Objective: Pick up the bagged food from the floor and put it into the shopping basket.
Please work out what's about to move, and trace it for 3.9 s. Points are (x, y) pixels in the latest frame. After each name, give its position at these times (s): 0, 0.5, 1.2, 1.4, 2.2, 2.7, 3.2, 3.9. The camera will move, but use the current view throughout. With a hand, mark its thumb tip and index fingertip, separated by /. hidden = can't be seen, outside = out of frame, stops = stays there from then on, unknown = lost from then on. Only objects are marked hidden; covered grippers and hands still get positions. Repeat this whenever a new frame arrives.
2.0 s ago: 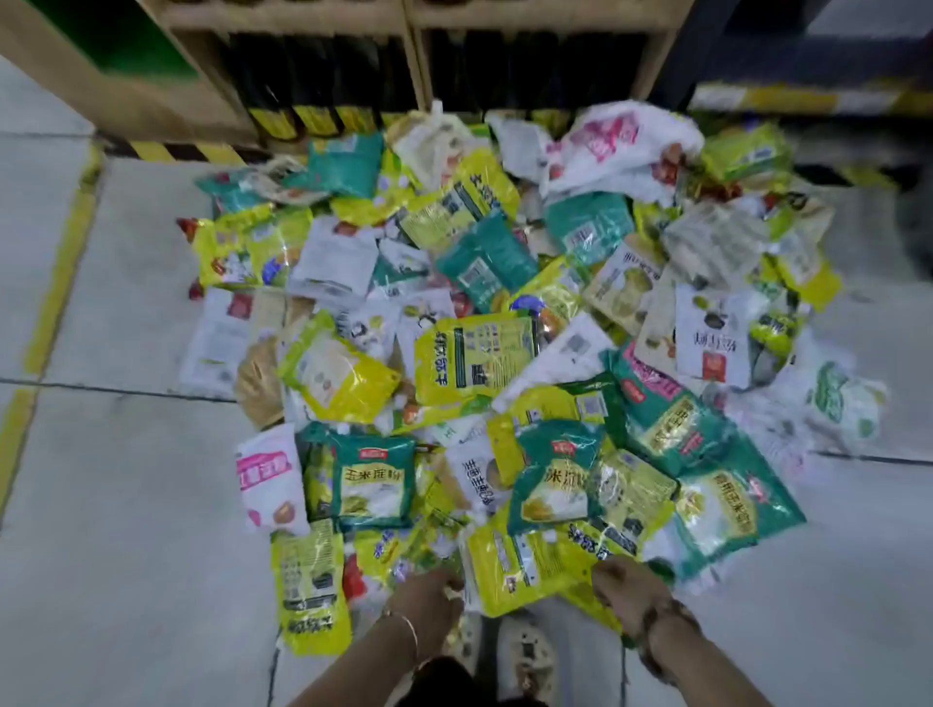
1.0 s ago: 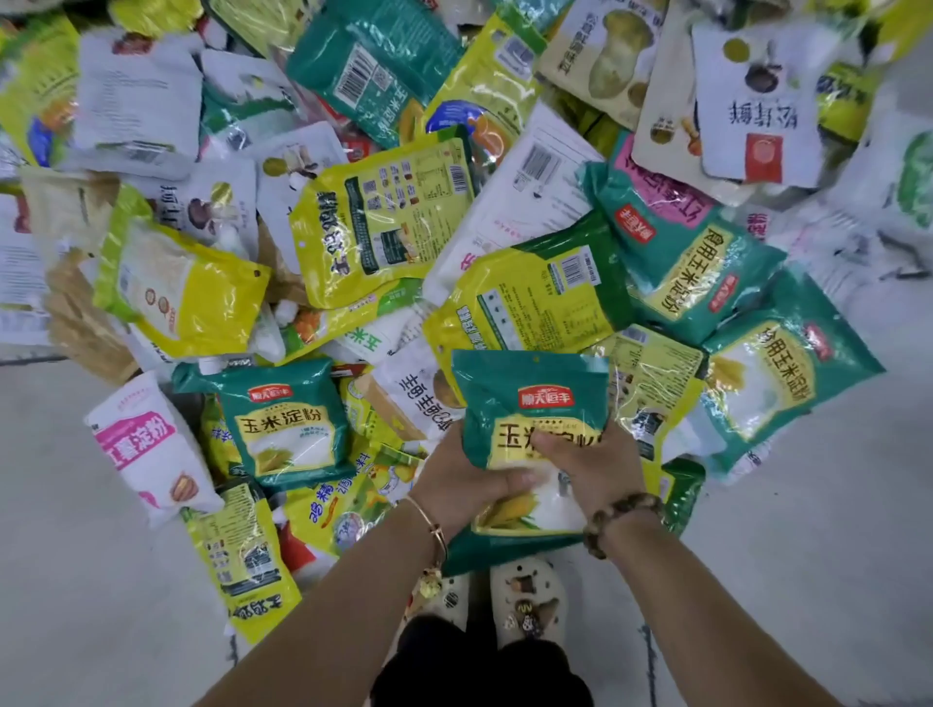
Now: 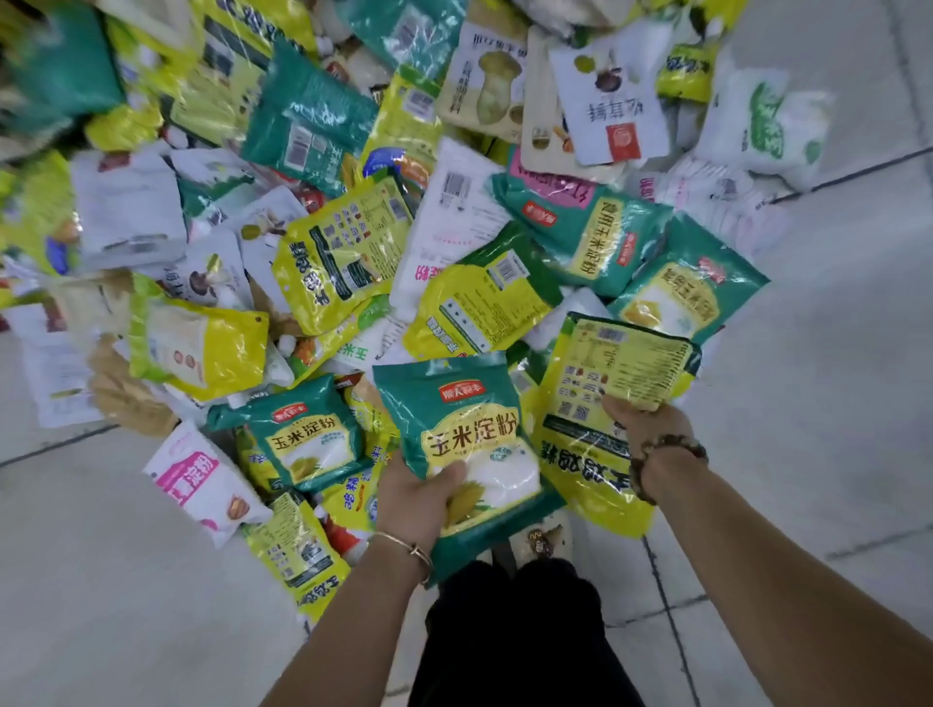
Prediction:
yellow chicken bouillon bag: (605, 415) hidden hidden hidden hidden hidden hidden outside

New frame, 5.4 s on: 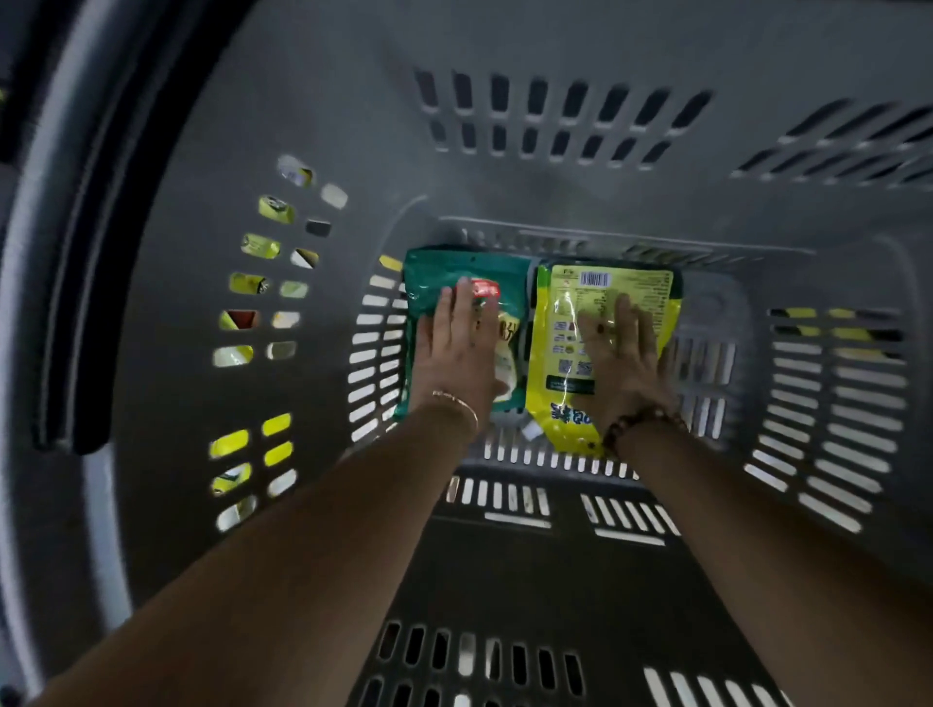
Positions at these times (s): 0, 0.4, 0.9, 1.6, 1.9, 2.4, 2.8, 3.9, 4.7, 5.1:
teal corn starch bag: (466, 329) (469, 328) (455, 356) stops
white and green corn starch bag: hidden hidden hidden outside outside (217, 591) (215, 559) (178, 556) outside hidden
white and pink sweet potato starch bag: hidden hidden hidden (100, 626) (100, 626) (100, 626) (100, 626) (99, 605) outside hidden
left hand: (501, 374)/(489, 279) (489, 378)/(474, 276) (515, 425)/(476, 336) outside outside (215, 622)/(193, 607) (215, 572)/(216, 580) (113, 617)/(122, 607) outside unknown
right hand: (586, 391)/(587, 300) (580, 399)/(581, 304) (506, 410)/(561, 311) outside outside (267, 593)/(295, 577) (247, 566)/(243, 534) (190, 529)/(188, 527) outside unknown

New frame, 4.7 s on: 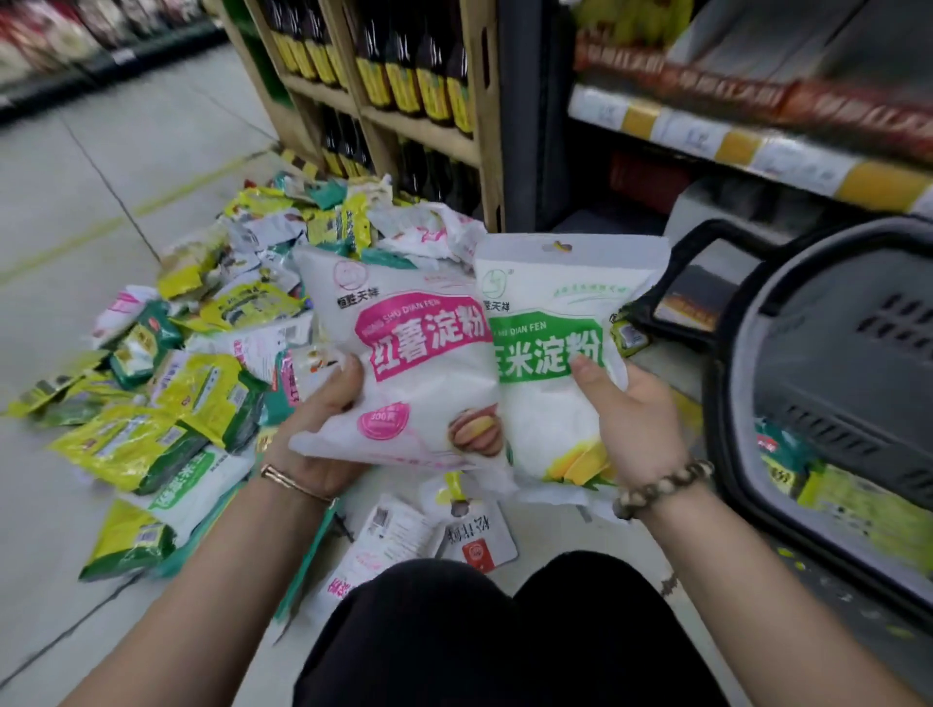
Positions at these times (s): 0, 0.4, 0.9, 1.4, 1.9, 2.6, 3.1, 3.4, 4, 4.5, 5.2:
white and green corn starch bag: (561, 364) outside outside outside outside outside outside stops
white and pink sweet potato starch bag: (411, 364) (737, 267) outside (909, 500) (902, 525) (847, 533) (871, 524) (871, 524) (871, 524) hidden hidden
yellow and lime seasoning bag: (531, 408) (531, 408) (531, 408) (531, 408) (531, 408) (531, 408) (531, 408) (531, 408) (531, 408) (531, 408) (536, 433)
left hand: (379, 353)/(418, 342) (728, 228)/(730, 247) (928, 331)/(912, 344) (911, 483)/(873, 491) (907, 480)/(904, 434) (864, 589)/(891, 501) (922, 480)/outside (916, 403)/(913, 320) (500, 341)/(493, 295) (435, 431)/(431, 400) (464, 456)/(463, 440)
right hand: (580, 351)/(567, 366) outside/(915, 336) outside outside outside (899, 574)/outside outside outside (551, 308)/(549, 272) (509, 423)/(513, 410) (533, 431)/(551, 443)

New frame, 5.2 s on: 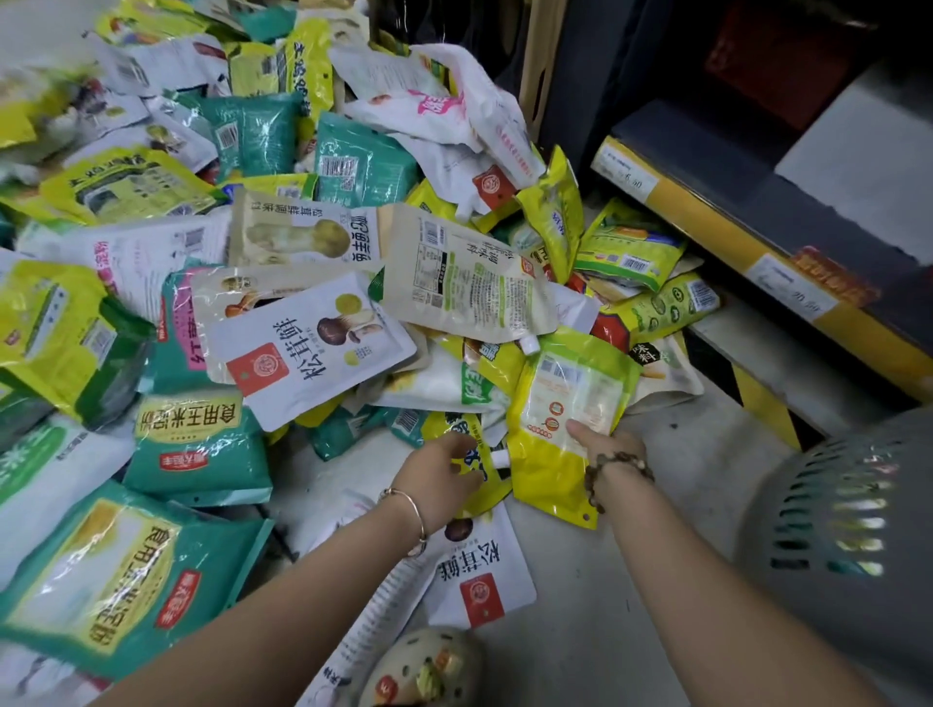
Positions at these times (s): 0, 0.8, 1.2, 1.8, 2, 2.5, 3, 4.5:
yellow and lime seasoning bag: (569, 423) (338, 522) (220, 595) (234, 578) (281, 531) (383, 442) hidden outside
white and pink sweet potato starch bag: (376, 612) (376, 612) (341, 602) (361, 550) (423, 525) (730, 533) hidden outside
yellow chicken bouillon spout pouch: (466, 459) (498, 456) stops
left hand: (477, 465)/(473, 435) (320, 510)/(311, 498) (217, 568)/(200, 559) (230, 548)/(221, 536) (276, 503)/(274, 487) (348, 393)/(363, 369) unknown
right hand: (567, 421)/(586, 436) (397, 540)/(416, 532) (352, 573)/(438, 537) (375, 533)/(385, 525) (460, 499)/(471, 482) (747, 402)/(738, 385) unknown

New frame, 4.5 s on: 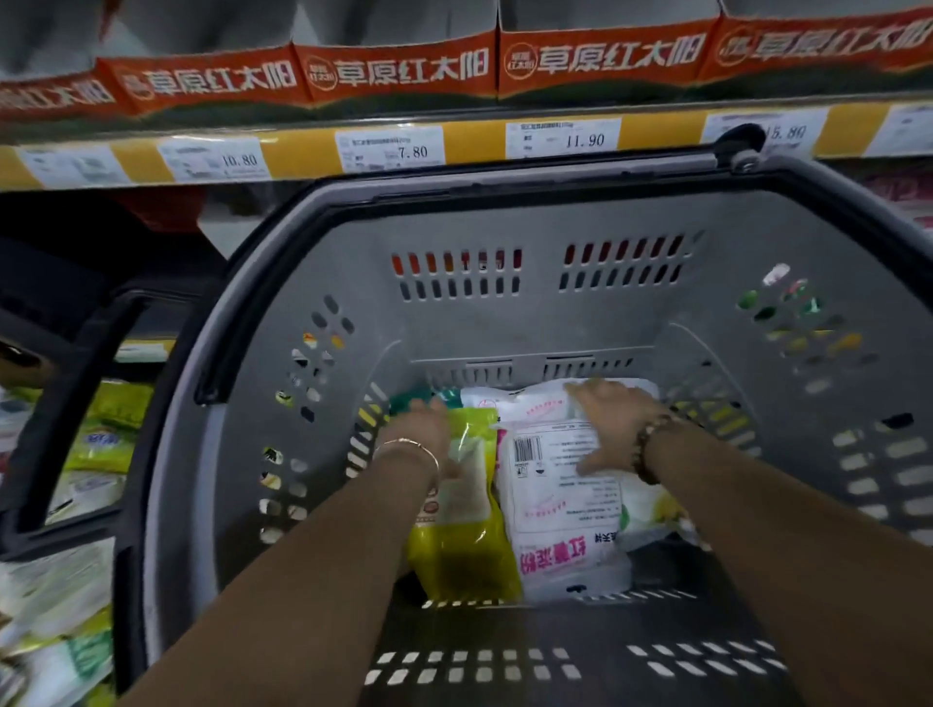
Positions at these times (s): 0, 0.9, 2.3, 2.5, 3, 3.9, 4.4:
beige mushroom seasoning spout pouch: (51, 590) (51, 590) (51, 590) (40, 563) outside outside outside
left hand: (445, 473)/(426, 413) (461, 483)/(469, 419) outside outside outside outside outside
right hand: (578, 474)/(570, 384) (549, 514)/(525, 414) (26, 677)/(43, 617) (75, 624)/(64, 564) outside (10, 605)/(84, 506) (15, 551)/(89, 477)

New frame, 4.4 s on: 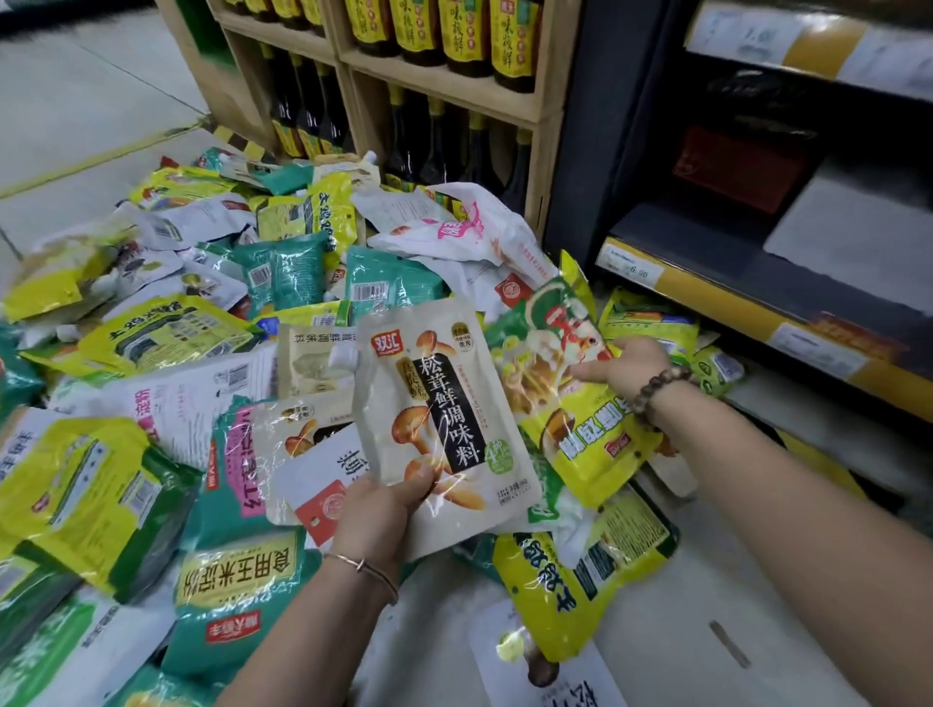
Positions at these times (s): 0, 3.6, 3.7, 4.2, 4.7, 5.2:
beige mushroom seasoning spout pouch: (442, 423) outside outside outside outside outside
yellow and green chicken-print pouch: (571, 391) outside outside outside outside outside
left hand: (437, 469)/(434, 461) outside outside outside outside outside
right hand: (563, 365)/(608, 343) outside outside outside outside outside

